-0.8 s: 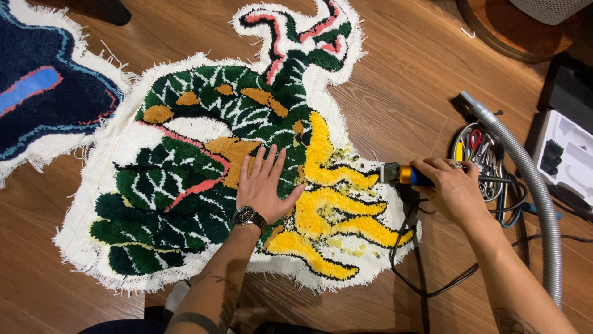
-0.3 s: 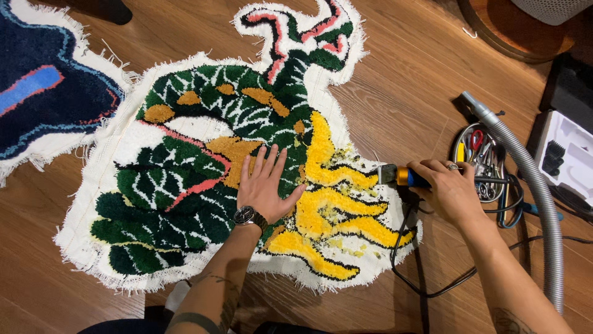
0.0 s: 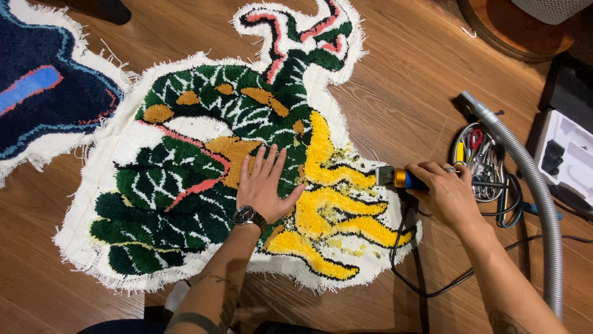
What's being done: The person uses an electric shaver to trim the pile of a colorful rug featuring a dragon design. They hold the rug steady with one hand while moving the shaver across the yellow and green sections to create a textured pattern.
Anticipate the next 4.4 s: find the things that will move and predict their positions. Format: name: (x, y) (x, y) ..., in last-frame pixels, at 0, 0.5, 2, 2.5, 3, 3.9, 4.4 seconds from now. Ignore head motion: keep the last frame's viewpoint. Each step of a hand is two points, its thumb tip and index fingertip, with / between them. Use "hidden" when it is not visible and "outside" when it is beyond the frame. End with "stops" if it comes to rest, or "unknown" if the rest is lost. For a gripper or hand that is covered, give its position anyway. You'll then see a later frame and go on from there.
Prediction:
blue and gold corded electric shaver: (410, 179) (408, 185) (406, 191) (401, 196) (410, 191) (404, 194) (400, 196)
right hand: (411, 194)/(405, 164) (405, 198)/(403, 169) (407, 203)/(405, 177) (402, 209)/(399, 183) (409, 206)/(409, 179) (404, 208)/(404, 183) (399, 210)/(399, 183)

